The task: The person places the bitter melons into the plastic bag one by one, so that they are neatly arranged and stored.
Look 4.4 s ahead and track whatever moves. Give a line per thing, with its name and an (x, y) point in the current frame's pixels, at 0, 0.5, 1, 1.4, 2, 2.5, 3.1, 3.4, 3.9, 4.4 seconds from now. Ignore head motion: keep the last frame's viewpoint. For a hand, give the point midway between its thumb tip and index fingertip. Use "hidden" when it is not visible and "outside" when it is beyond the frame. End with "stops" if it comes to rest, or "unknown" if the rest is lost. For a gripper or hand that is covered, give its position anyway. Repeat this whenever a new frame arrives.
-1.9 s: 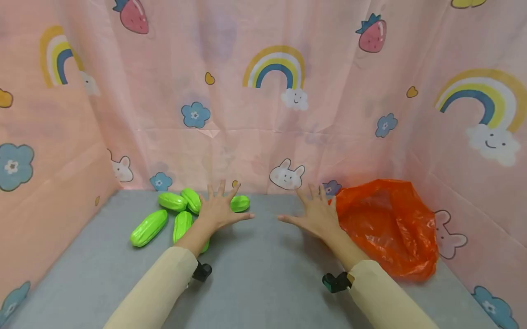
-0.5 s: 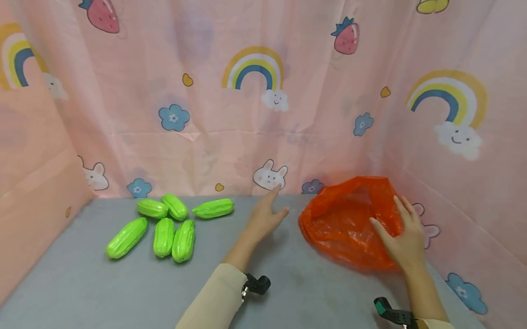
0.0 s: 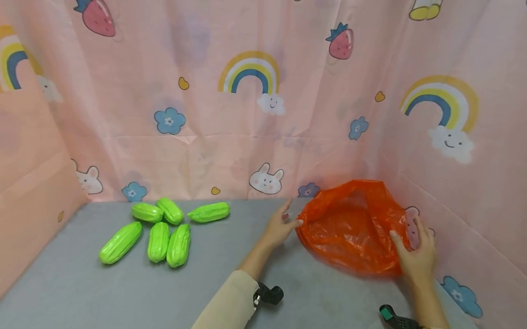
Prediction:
orange plastic bag: (354, 228) (352, 227) (344, 226) (328, 222) (304, 217) (299, 219) stops
left hand: (304, 207) (318, 216) (308, 213) (294, 211) (269, 207) (261, 209) (239, 199) (231, 196) (226, 202) (223, 205)
right hand: (409, 223) (402, 229) (389, 228) (371, 227) (350, 221) (343, 225) stops

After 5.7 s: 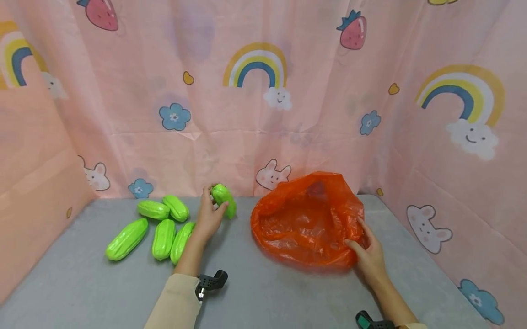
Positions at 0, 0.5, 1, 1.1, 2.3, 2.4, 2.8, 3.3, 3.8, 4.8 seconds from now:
green bitter melon: (224, 201) (222, 213) (231, 220) (232, 220) (254, 215) (257, 214) (274, 216) (281, 220) (283, 224) (278, 220)
left hand: (231, 193) (229, 208) (244, 213) (243, 212) (260, 204) (264, 204) (281, 206) (288, 209) (291, 214) (288, 217)

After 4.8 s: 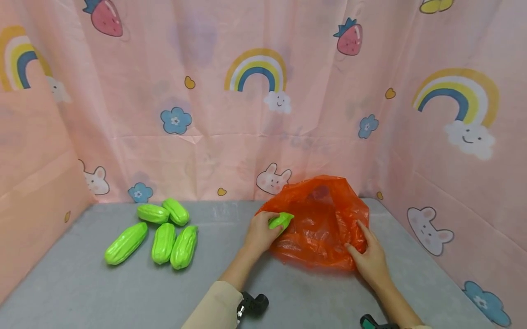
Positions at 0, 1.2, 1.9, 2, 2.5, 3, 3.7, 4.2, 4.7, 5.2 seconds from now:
green bitter melon: (184, 248) (184, 248) (184, 248) (184, 248) (184, 248) (185, 240) (190, 239) (203, 237) (202, 242) (201, 243)
left hand: (289, 220) (272, 206) (225, 212) (219, 213) (209, 223) (207, 224) (207, 230) (217, 221) (215, 225) (217, 231)

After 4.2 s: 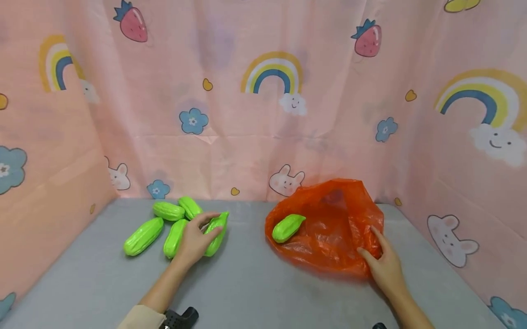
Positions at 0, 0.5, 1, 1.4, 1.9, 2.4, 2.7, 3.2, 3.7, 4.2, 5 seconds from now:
green bitter melon: (215, 235) (214, 239) (213, 240) (214, 240) (212, 241) (212, 241) (214, 238) (223, 232) (253, 223) (286, 217) (306, 234)
left hand: (229, 220) (228, 224) (229, 229) (228, 229) (227, 229) (228, 229) (227, 226) (235, 219) (269, 215) (301, 215) (322, 228)

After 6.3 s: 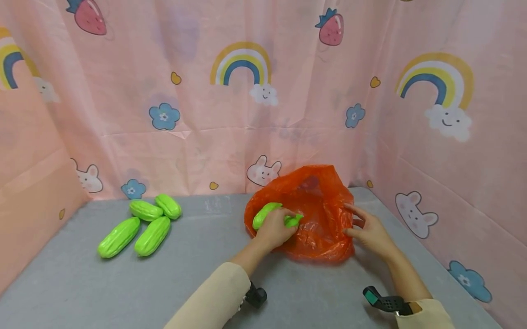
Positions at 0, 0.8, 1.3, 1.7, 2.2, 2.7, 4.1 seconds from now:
left hand: (304, 221) (300, 226) (299, 222) (296, 218) (269, 210) (235, 208) (174, 220)

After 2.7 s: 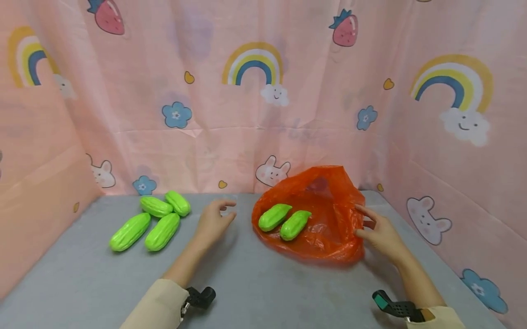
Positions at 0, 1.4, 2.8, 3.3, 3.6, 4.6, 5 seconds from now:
green bitter melon: (162, 232) (166, 231) (186, 225) (197, 221) (217, 215) (294, 206) (316, 217)
left hand: (244, 207) (184, 217) (201, 212) (215, 211) (233, 207) (309, 204) (330, 211)

